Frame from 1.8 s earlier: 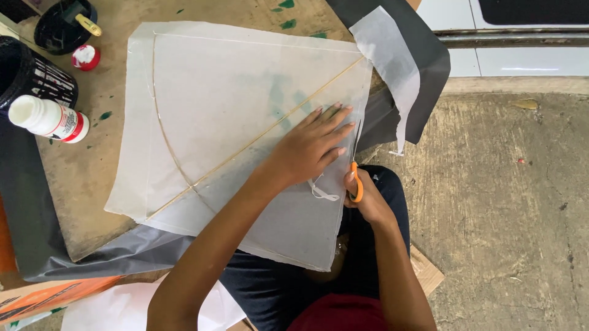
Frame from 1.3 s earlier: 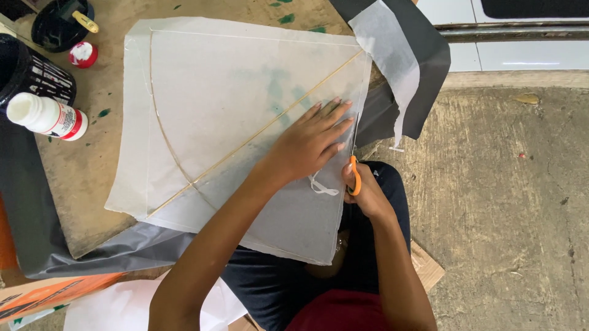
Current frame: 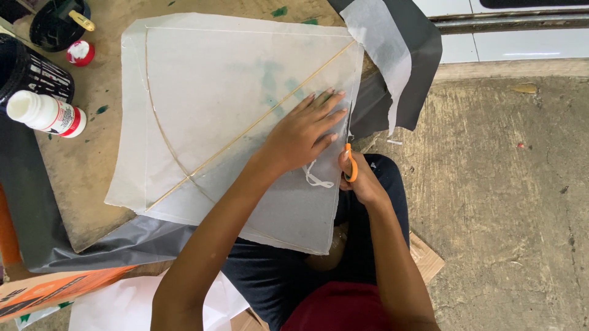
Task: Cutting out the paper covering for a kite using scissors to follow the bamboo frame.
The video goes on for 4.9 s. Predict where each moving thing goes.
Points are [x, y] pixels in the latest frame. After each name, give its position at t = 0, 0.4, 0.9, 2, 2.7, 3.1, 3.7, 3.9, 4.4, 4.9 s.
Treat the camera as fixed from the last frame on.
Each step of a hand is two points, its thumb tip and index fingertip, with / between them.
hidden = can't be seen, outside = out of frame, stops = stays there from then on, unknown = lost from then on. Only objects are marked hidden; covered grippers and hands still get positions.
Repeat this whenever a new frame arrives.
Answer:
orange-handled scissors: [348, 146] [350, 147] [351, 154] [354, 151] [362, 138] [362, 129] [363, 98] [362, 96] [337, 71] [319, 43]
white paper kite with bamboo frame: [240, 131] [240, 130] [239, 132] [235, 133] [212, 129] [202, 130] [208, 132] [207, 126] [205, 114] [204, 107]
left hand: [338, 134]/[350, 111] [337, 133]/[349, 111] [337, 133]/[350, 110] [335, 130]/[349, 101] [320, 103]/[321, 65] [305, 96]/[303, 69] [314, 83]/[315, 74] [309, 67]/[310, 68] [301, 40]/[308, 19] [300, 28]/[304, 18]
right hand: [344, 149]/[332, 170] [341, 151]/[341, 174] [345, 160]/[334, 181] [352, 156]/[332, 170] [362, 148]/[333, 142] [361, 139]/[332, 134] [352, 113]/[346, 122] [349, 115]/[356, 120] [336, 100]/[362, 103] [322, 72]/[347, 71]

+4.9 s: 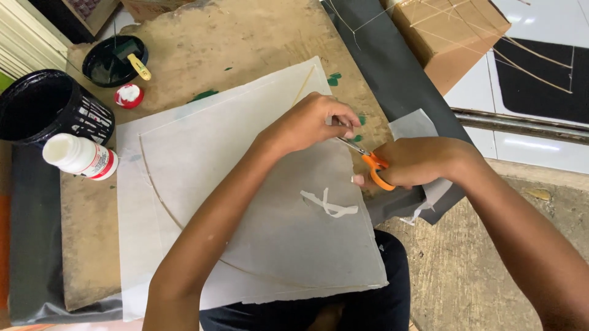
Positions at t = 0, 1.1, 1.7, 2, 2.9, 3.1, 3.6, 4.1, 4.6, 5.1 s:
orange-handled scissors: [367, 156] [359, 140] [350, 136] [348, 136] [344, 132] [344, 131] [344, 131] [343, 127] stops
white paper kite with bamboo frame: [240, 191] [243, 178] [243, 177] [242, 178] [243, 175] [243, 173] [243, 173] stops
left hand: [350, 137]/[357, 130] [347, 118]/[351, 116] [349, 117]/[350, 113] [349, 118]/[348, 116] [348, 116]/[347, 114] [348, 114]/[347, 113] [346, 113]/[348, 109] [344, 108]/[348, 104] stops
right hand: [366, 186]/[391, 189] [345, 166]/[383, 170] [337, 156]/[378, 170] [336, 157]/[371, 176] [329, 150]/[365, 167] [328, 150]/[361, 166] [331, 150]/[360, 166] [327, 144]/[361, 160] stops

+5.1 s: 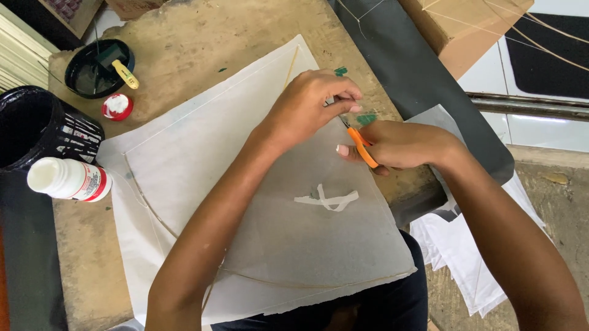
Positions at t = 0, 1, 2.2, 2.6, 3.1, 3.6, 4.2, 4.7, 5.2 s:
orange-handled scissors: [352, 132] [346, 127] [349, 125] [355, 128] [357, 127] [349, 122] stops
left hand: [354, 107]/[357, 105] [349, 99]/[353, 97] [351, 96]/[355, 93] [351, 90]/[356, 87] [351, 91]/[357, 86] [354, 95]/[355, 89] [352, 92]/[355, 88] stops
right hand: [337, 155]/[372, 170] [329, 146]/[360, 168] [331, 147]/[368, 163] [338, 151]/[375, 171] [342, 151]/[379, 170] [335, 146]/[375, 161] stops

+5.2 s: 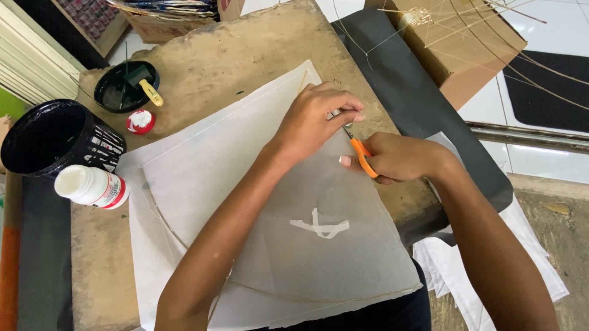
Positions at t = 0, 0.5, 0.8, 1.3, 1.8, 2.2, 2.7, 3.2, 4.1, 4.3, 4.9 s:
orange-handled scissors: [354, 142] [358, 144] [356, 144] [366, 149] [358, 144] [357, 142] [351, 140] [349, 138] stops
right hand: [345, 165]/[378, 180] [346, 169]/[382, 182] [343, 169]/[377, 182] [353, 176]/[386, 183] [345, 169]/[385, 179] [346, 160]/[380, 181] [337, 165]/[376, 178] [336, 160]/[373, 172] [333, 158]/[372, 171] stops

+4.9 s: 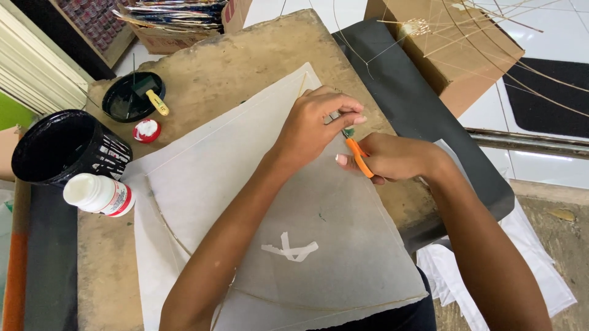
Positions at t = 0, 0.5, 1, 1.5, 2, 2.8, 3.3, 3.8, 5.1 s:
orange-handled scissors: [351, 142] [348, 138] [347, 137] [344, 136] [348, 135] [343, 131] [339, 130] [351, 137] [446, 232]
white paper kite with bamboo frame: [262, 209] [263, 209] [262, 209] [262, 209] [262, 209] [260, 209] [259, 208] [263, 210] [291, 248]
left hand: [361, 118]/[361, 112] [360, 116]/[360, 109] [359, 116]/[359, 110] [357, 113]/[357, 106] [356, 110]/[354, 100] [353, 106]/[353, 99] [350, 105]/[348, 97] [338, 87]/[332, 79] [394, 180]/[400, 177]
right hand: [335, 162]/[371, 180] [334, 157]/[371, 172] [334, 157]/[370, 174] [330, 159]/[368, 172] [332, 163]/[374, 173] [325, 152]/[368, 167] [327, 151]/[361, 171] [339, 165]/[365, 167] [429, 256]/[441, 266]

